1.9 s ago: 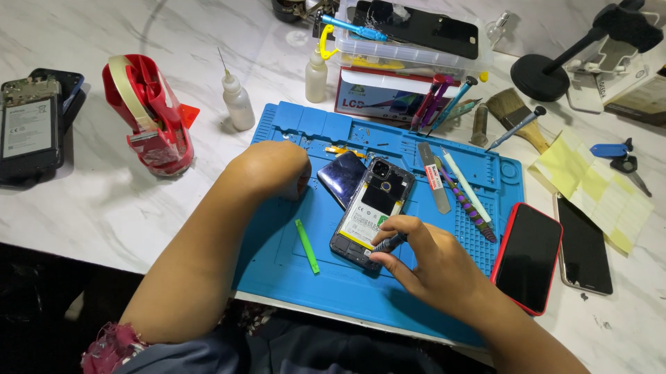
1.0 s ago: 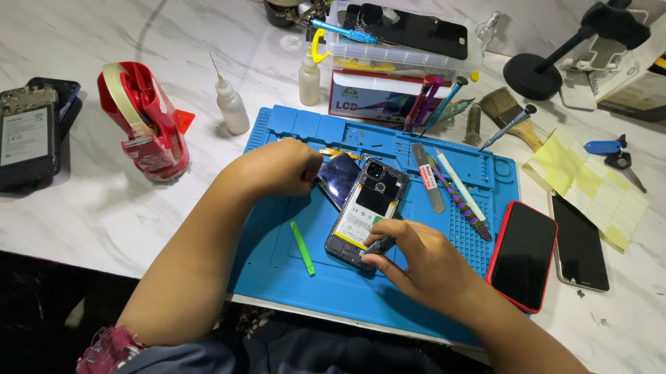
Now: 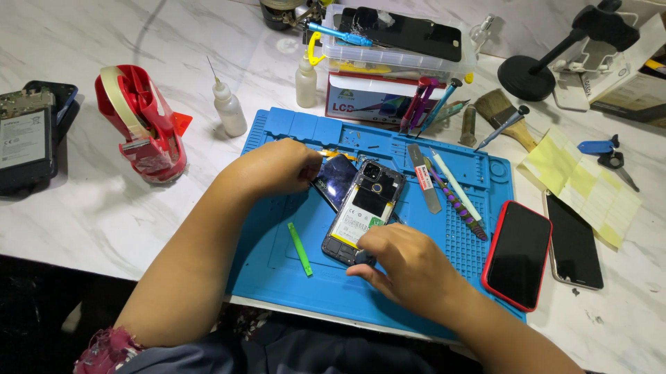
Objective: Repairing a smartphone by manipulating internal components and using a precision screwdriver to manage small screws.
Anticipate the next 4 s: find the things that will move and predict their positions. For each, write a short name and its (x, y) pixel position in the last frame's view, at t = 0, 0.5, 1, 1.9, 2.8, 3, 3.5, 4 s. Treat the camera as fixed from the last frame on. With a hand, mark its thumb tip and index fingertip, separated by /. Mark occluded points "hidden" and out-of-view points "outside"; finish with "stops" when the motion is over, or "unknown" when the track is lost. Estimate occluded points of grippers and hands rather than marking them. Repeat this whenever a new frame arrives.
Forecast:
gray precision screwdriver: (364, 256) (368, 258) (374, 255) (379, 267) (378, 262) (374, 271) (427, 223) (430, 221)
left hand: (295, 180)/(306, 182) (299, 176)/(309, 181) (309, 178)/(310, 179) (312, 174)/(314, 176) (369, 187)/(374, 189) (375, 204)/(386, 185) (380, 219)/(388, 198) (377, 220)/(384, 201)
right hand: (348, 275)/(362, 247) (361, 272)/(359, 249) (376, 270)/(355, 242) (360, 282)/(366, 254) (365, 287)/(371, 252) (374, 275)/(364, 267) (401, 236)/(454, 217) (404, 230)/(460, 218)

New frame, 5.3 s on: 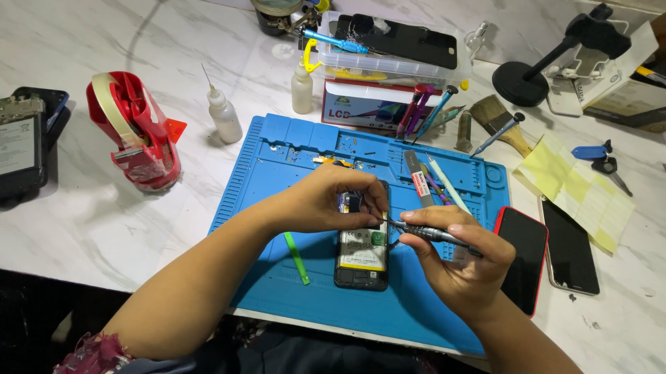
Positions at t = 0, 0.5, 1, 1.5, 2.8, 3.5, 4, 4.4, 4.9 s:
gray precision screwdriver: (431, 234) (430, 234) (427, 232) (409, 231) (434, 207) (427, 218) (373, 256) (363, 263) (353, 268)
left hand: (379, 226)/(382, 215) (377, 225)/(381, 214) (376, 229)/(385, 211) (360, 163)/(360, 151) (372, 235)/(378, 226) (369, 238)/(384, 215) (339, 134)/(341, 115) (327, 125)/(328, 110) (320, 121)/(326, 112)
right hand: (403, 242)/(455, 227) (404, 243)/(454, 227) (400, 242)/(443, 223) (390, 248)/(424, 212) (416, 216)/(464, 187) (400, 230)/(451, 205) (360, 276)/(371, 243) (350, 281)/(356, 252) (348, 282)/(349, 259)

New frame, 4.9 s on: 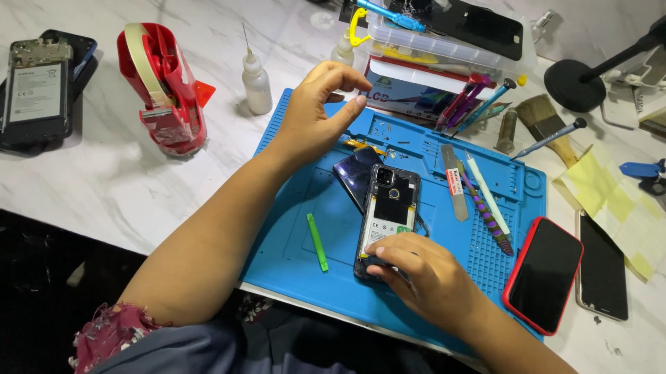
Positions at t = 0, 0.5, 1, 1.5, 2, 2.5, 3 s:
gray precision screwdriver: (379, 261) (457, 236) (447, 242) (447, 240) (435, 240) (390, 251) (392, 249)
left hand: (363, 99)/(370, 90) (385, 228)/(395, 217) (396, 225)/(397, 220) (392, 225)/(395, 218) (394, 204)/(412, 179) (354, 143)/(354, 127) (356, 144)/(356, 128)
right hand: (370, 273)/(377, 252) (429, 242)/(493, 231) (425, 245)/(472, 246) (423, 247)/(478, 242) (414, 251)/(462, 230) (376, 268)/(392, 234) (376, 266)/(393, 230)

